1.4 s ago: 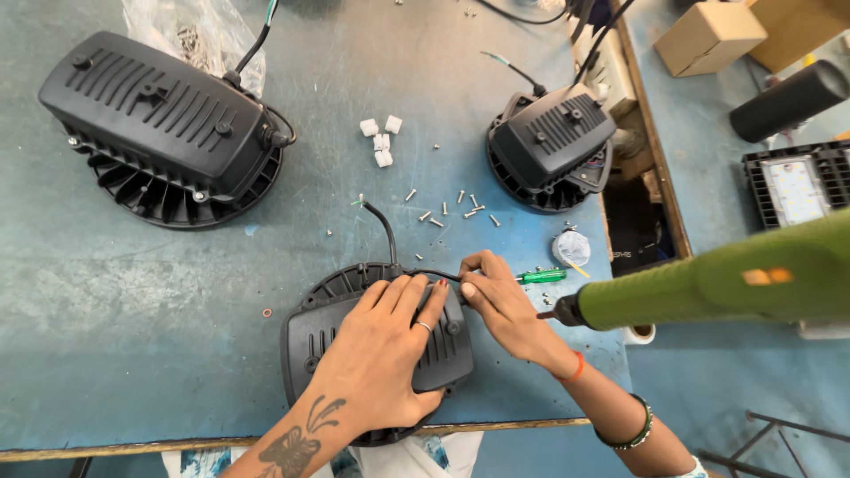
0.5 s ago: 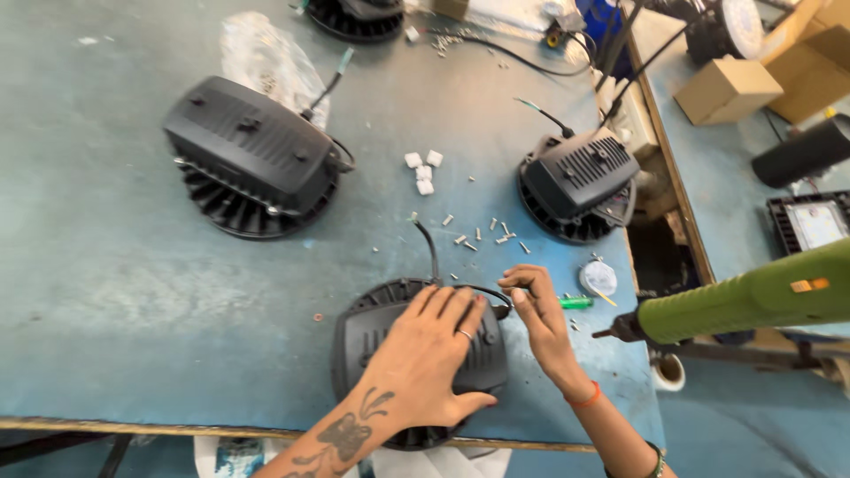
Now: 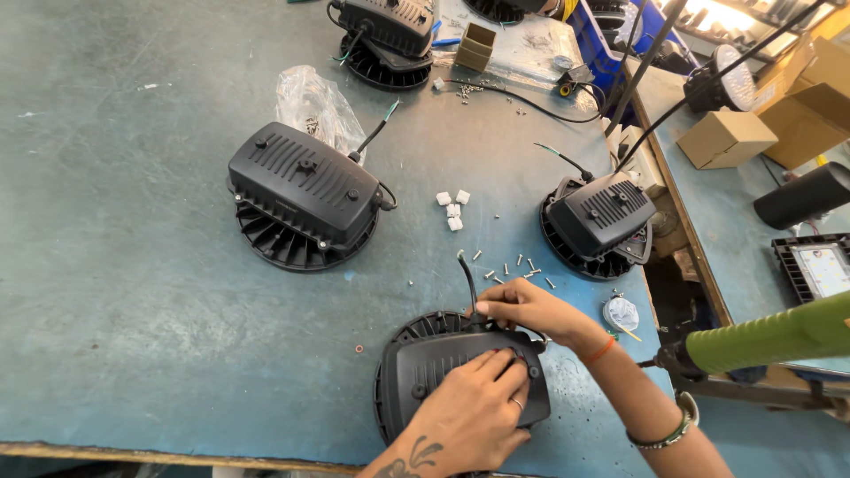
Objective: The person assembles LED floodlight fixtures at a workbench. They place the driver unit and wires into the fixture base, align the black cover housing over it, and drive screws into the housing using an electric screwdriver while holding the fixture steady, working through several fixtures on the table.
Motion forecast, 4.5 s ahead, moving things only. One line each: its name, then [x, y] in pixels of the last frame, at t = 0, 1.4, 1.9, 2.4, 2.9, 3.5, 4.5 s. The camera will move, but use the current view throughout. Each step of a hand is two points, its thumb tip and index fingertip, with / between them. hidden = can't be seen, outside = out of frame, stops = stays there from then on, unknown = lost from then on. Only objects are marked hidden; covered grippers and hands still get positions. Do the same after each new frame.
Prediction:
left hand: [521, 447]/[515, 391] [521, 440]/[513, 401] [522, 439]/[515, 396] [519, 440]/[514, 396] [503, 391]/[507, 375] [453, 378]/[443, 336] [408, 381]/[419, 349]
right hand: [478, 313]/[470, 319] [471, 324]/[490, 323] [475, 321]/[468, 326] [470, 324]/[481, 318] [545, 330]/[527, 320] [493, 337]/[476, 333] [527, 352]/[508, 335]

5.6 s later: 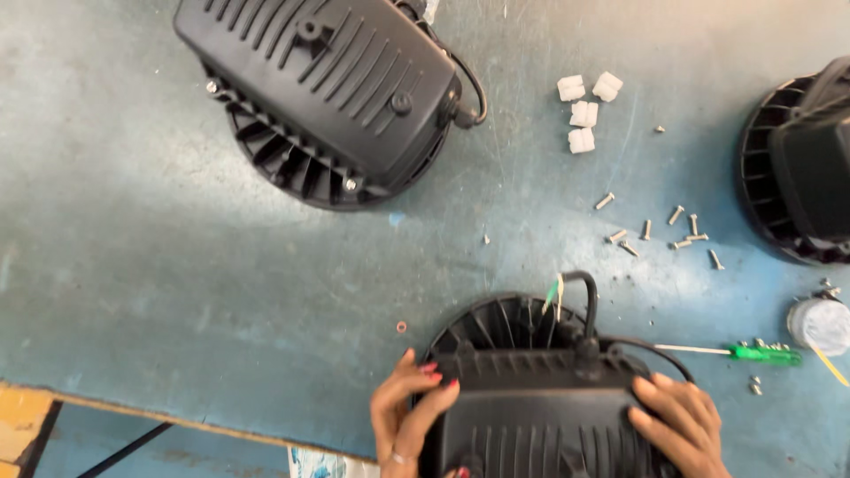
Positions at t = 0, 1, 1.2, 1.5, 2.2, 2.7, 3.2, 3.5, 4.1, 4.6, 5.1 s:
black ribbed cover housing with cable: [547, 428] [507, 424] [496, 413] [491, 405] [538, 447] stops
silver screw: [604, 200] [604, 200] [604, 200] [604, 200] [604, 200] [552, 243] [460, 317] outside outside outside hidden
left hand: [468, 442]/[450, 380] [391, 412]/[388, 399] [389, 409]/[387, 393] [379, 396]/[378, 374] [445, 263]/[451, 245] [605, 194]/[596, 186] [457, 282]/[464, 268] outside outside outside outside
right hand: [638, 442]/[640, 407] [679, 463]/[679, 383] [663, 449]/[649, 365] [655, 440]/[646, 359] outside unknown

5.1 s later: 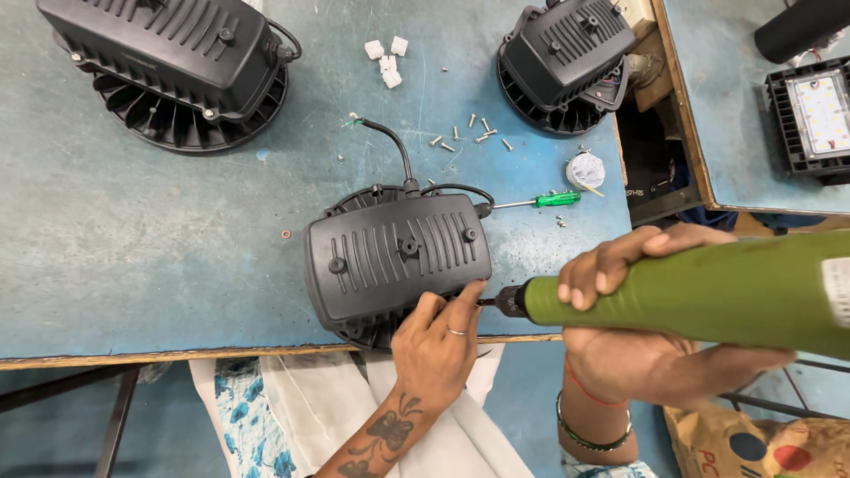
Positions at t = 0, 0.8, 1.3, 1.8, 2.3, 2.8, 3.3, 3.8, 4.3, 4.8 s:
green electric screwdriver: [684, 292] [669, 296] [662, 292] [656, 303] [658, 304] [651, 302] [642, 289] [664, 300] [709, 260] [724, 224]
left hand: [477, 305]/[479, 279] [474, 302]/[471, 279] [475, 301]/[460, 282] [468, 307]/[466, 289] [473, 304]/[469, 285] [420, 259]/[389, 226] [421, 256]/[376, 197] [423, 253]/[375, 195] [449, 146]/[454, 142] [436, 138]/[441, 121]
right hand: [812, 383]/[652, 279] [799, 387]/[646, 274] [800, 387]/[654, 274] [792, 407]/[651, 282] [787, 399]/[643, 287] [781, 388]/[633, 272] [758, 365]/[629, 255] [773, 368]/[678, 269] [798, 304]/[716, 242] [811, 267]/[714, 208]

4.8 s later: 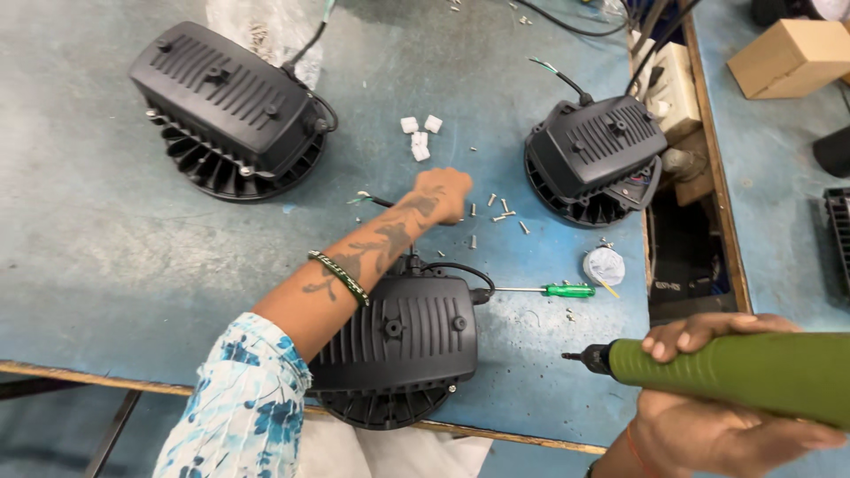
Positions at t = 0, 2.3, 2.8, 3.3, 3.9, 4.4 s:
black ribbed cover housing with cable: [392, 332] [398, 337] [379, 329] [411, 340] [405, 340] [403, 336]
green electric screwdriver: [730, 372] hidden [466, 259] [452, 235] [457, 236] [405, 236]
left hand: [453, 212]/[461, 196] [310, 298]/[341, 272] [312, 320]/[301, 291] [410, 388]/[405, 348] [408, 388]/[403, 347] [401, 371]/[405, 348]

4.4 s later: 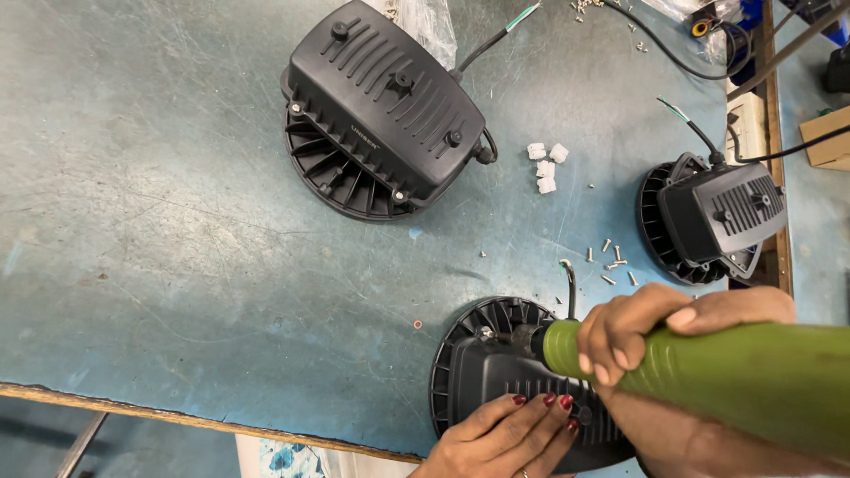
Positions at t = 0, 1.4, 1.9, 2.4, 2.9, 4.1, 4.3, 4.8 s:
green electric screwdriver: [691, 368] outside outside outside outside [840, 391] [821, 391] [829, 391]
silver screw: [590, 254] [584, 242] [601, 304] [633, 415] [634, 412] [596, 335] hidden hidden
left hand: [558, 450]/[564, 426] [573, 255]/[568, 254] [646, 283]/[644, 275] [635, 426]/[659, 410] [628, 420]/[657, 384] [573, 337]/[647, 288] [564, 339]/[637, 286] [561, 349]/[626, 287]
right hand: [819, 399]/[685, 338] outside outside outside outside outside/[820, 352] outside/[809, 351] outside/[803, 343]

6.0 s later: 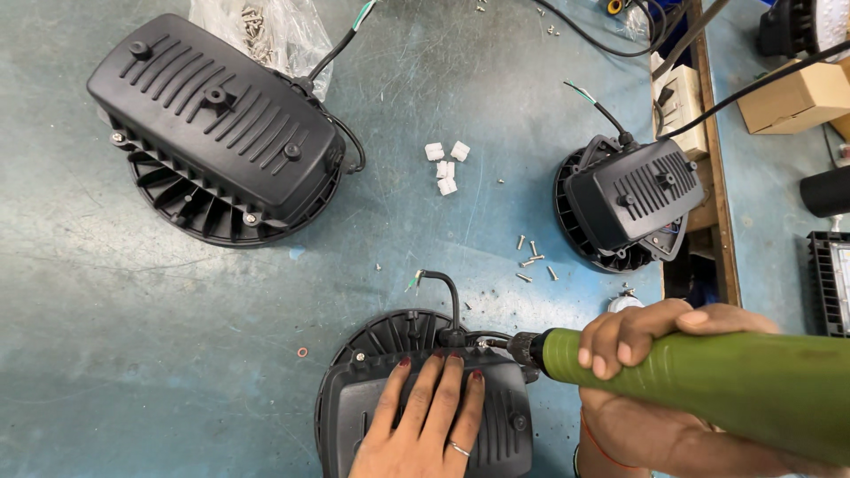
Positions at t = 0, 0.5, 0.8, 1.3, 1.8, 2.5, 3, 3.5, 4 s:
green electric screwdriver: [691, 376] [690, 386] [668, 369] [641, 368] [697, 399] [665, 386] [662, 390] [695, 397] [694, 399]
left hand: [467, 426]/[468, 373] [468, 427]/[469, 376] [473, 411]/[473, 378] stops
right hand: [825, 449]/[685, 346] [807, 425]/[676, 344] [747, 380]/[648, 319] [652, 372]/[637, 325] [731, 435]/[697, 364] [691, 381]/[663, 343] [686, 375]/[653, 342] [740, 456]/[688, 365] [717, 443]/[691, 354]

